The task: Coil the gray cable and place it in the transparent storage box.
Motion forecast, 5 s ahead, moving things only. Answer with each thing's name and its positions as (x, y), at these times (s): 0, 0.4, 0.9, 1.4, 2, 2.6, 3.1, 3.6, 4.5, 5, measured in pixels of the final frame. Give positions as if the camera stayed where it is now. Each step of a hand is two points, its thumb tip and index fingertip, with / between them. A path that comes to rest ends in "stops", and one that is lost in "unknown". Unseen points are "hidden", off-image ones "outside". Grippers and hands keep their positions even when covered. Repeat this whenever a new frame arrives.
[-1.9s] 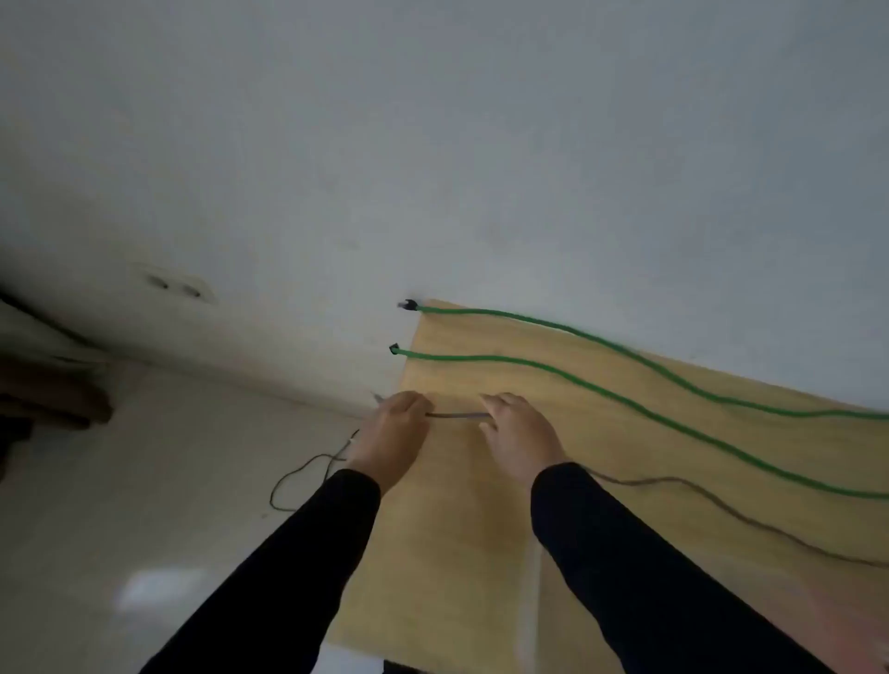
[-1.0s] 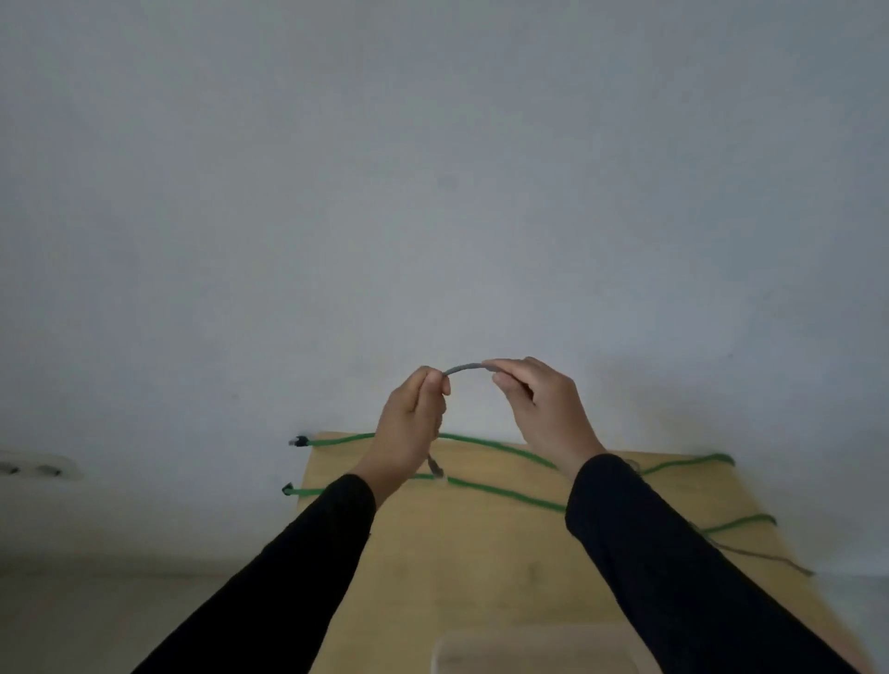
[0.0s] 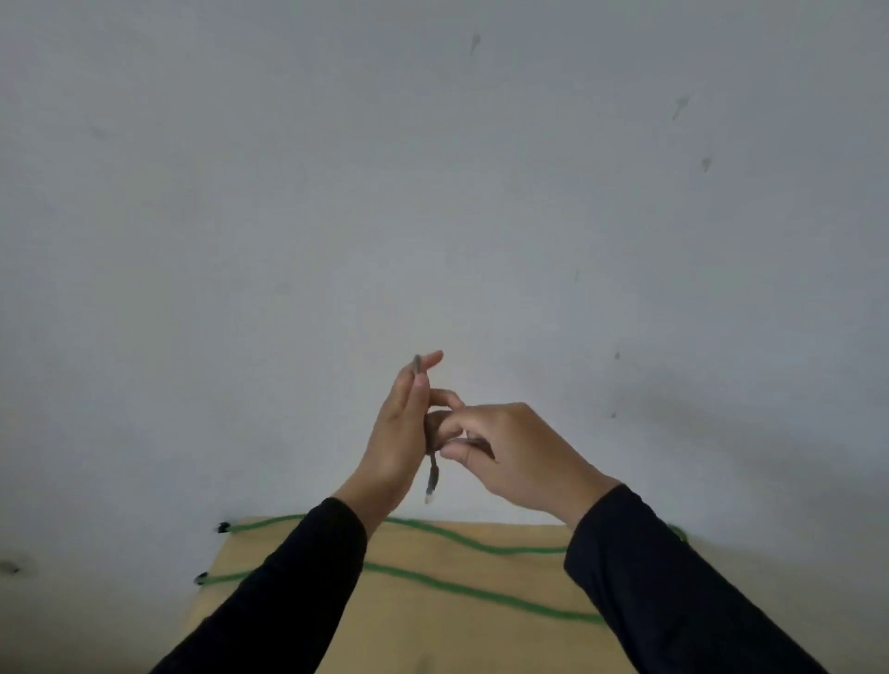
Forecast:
gray network cable: (433, 442) (451, 393) (384, 356) (373, 367) (434, 416) (452, 365) (344, 310) (419, 404) (401, 401) (425, 416)
left hand: (423, 370)/(446, 355) (410, 393)/(449, 404) (298, 282)/(328, 255) (304, 307)/(319, 287) (436, 396)/(466, 411) (392, 326)/(438, 305) (349, 307)/(357, 272) (383, 390)/(461, 393) (398, 385)/(415, 443) (375, 359)/(431, 390)
right hand: (441, 445)/(436, 445) (498, 368)/(488, 367) (431, 405)/(416, 378) (431, 412)/(408, 408) (434, 381)/(425, 376) (454, 325)/(431, 321) (378, 437)/(388, 453) (450, 333)/(447, 346) (399, 421)/(414, 418) (440, 362)/(410, 345)

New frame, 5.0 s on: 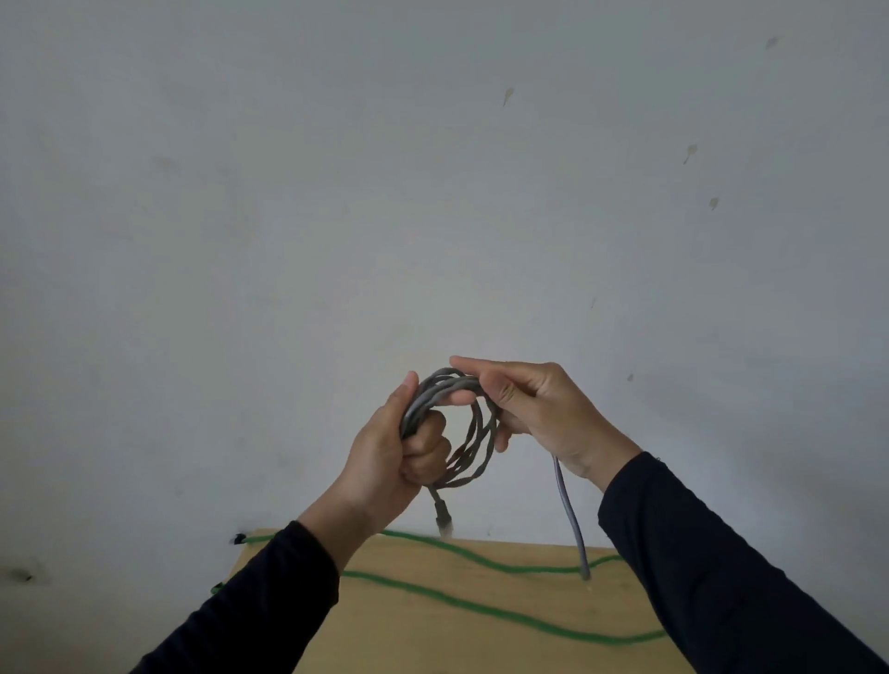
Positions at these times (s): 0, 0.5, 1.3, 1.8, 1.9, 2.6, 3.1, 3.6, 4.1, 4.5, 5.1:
gray network cable: (465, 424) (454, 431) (374, 413) (423, 444) (427, 442) (430, 433) (420, 494) (341, 427) (397, 405) (403, 412) (366, 389)
left hand: (420, 372)/(472, 400) (401, 374)/(437, 398) (317, 368)/(349, 382) (371, 393)/(401, 411) (376, 390)/(405, 409) (377, 391)/(405, 408) (405, 400)/(429, 437) (278, 392)/(308, 407) (334, 365)/(365, 382) (358, 381)/(392, 393) (304, 367)/(342, 374)
right hand: (480, 375)/(451, 359) (469, 385)/(445, 367) (503, 392)/(488, 407) (532, 387)/(526, 404) (532, 389)/(526, 404) (489, 393)/(478, 361) (415, 420)/(410, 413) (518, 374)/(502, 376) (428, 441)/(403, 437) (419, 425)/(384, 422) (410, 415)/(396, 396)

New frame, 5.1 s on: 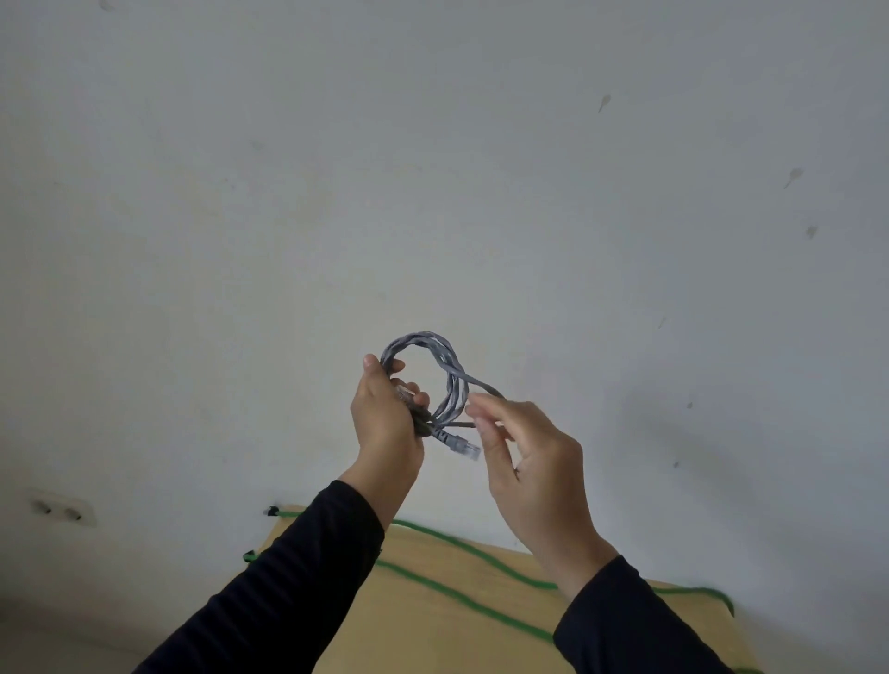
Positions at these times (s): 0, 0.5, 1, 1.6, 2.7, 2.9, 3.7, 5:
gray network cable: (433, 384) (456, 418) (452, 415) (438, 409) (457, 429) (458, 428) (436, 536) outside
left hand: (371, 355)/(407, 366) (412, 369)/(442, 394) (395, 365)/(423, 391) (374, 367)/(406, 385) (398, 386)/(431, 409) (402, 386)/(432, 409) (384, 493)/(415, 507) outside
right hand: (479, 415)/(466, 394) (470, 411)/(455, 413) (515, 407)/(505, 406) (495, 417)/(494, 400) (483, 433)/(513, 407) (492, 424)/(491, 420) (469, 522)/(467, 495) outside

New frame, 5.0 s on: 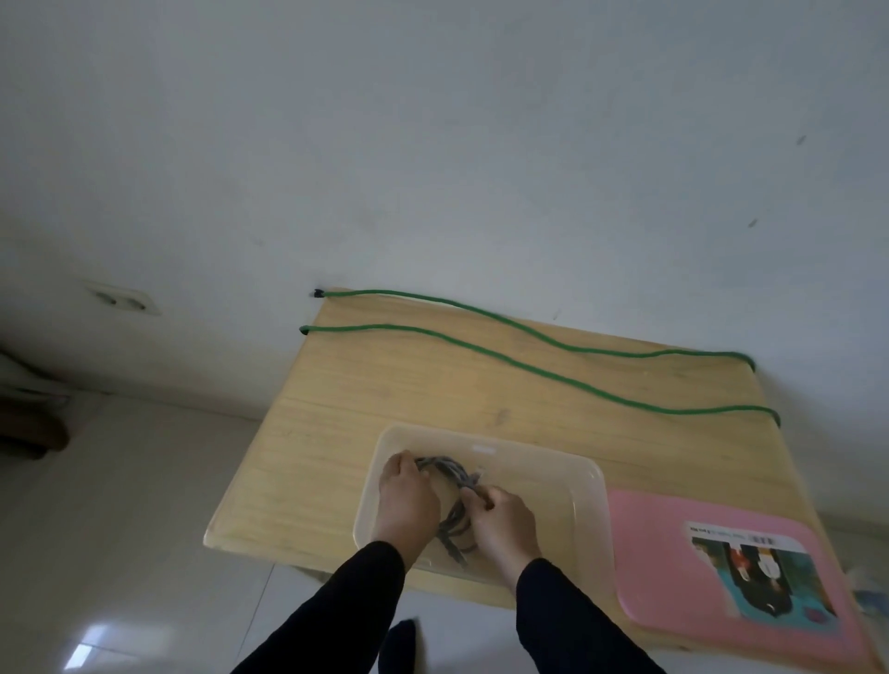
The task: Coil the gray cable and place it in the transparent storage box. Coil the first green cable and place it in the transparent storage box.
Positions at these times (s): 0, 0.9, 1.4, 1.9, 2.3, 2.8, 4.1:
gray network cable: (453, 497) (431, 482) (431, 482) (431, 482) (431, 482) (431, 482) hidden
green network cable: (535, 370) (535, 370) (535, 370) (515, 375) (459, 210) (479, 231) (499, 186)
left hand: (421, 470)/(401, 446) (382, 417)/(386, 398) (321, 341)/(326, 320) (320, 278)/(326, 285) (346, 187)/(365, 201) (394, 88)/(424, 81) (524, 68)/(548, 105)
right hand: (465, 483)/(467, 497) (417, 414)/(424, 404) (384, 334)/(389, 314) (390, 301)/(390, 289) (442, 190)/(436, 167) (518, 263)/(504, 233) (533, 142)/(538, 151)

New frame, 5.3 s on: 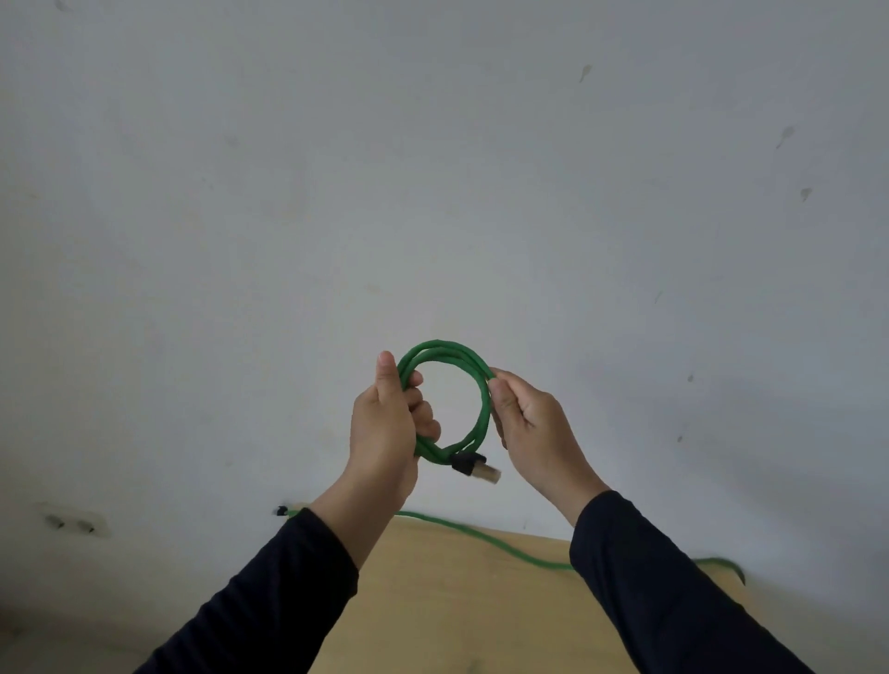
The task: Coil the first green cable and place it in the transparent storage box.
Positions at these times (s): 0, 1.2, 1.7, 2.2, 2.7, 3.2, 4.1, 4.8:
green network cable: (447, 400) (440, 407) (395, 384) (423, 388) (434, 387) (429, 388) (453, 435) (442, 532)
left hand: (380, 350)/(424, 378) (385, 369)/(416, 383) (337, 367)/(370, 370) (370, 368)/(403, 377) (385, 377)/(415, 391) (375, 380)/(409, 395) (403, 382)/(432, 411) (402, 482)/(432, 474)
right hand: (493, 376)/(469, 379) (456, 407)/(451, 427) (451, 438)/(445, 440) (426, 433)/(428, 444) (415, 418)/(421, 443) (427, 413)/(422, 427) (475, 407)/(457, 399) (462, 501)/(460, 462)

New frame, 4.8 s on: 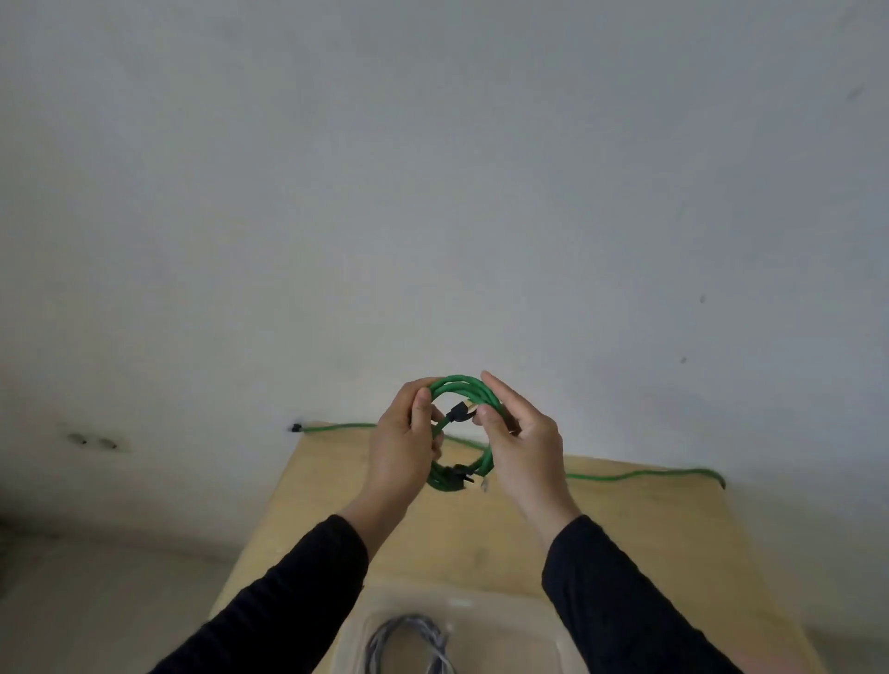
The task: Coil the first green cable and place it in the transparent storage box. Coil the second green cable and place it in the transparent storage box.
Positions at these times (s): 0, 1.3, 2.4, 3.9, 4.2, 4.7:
green network cable: (463, 431) outside outside outside stops
left hand: (422, 390)/(450, 383) (480, 637)/(491, 636) (495, 657)/(494, 663) (466, 593)/(473, 588) (394, 482)/(397, 477) (315, 432)/(319, 415)
right hand: (480, 406)/(478, 371) (540, 664)/(527, 620) (541, 655)/(535, 626) (503, 599)/(506, 580) (470, 503)/(476, 481) (384, 431)/(382, 411)

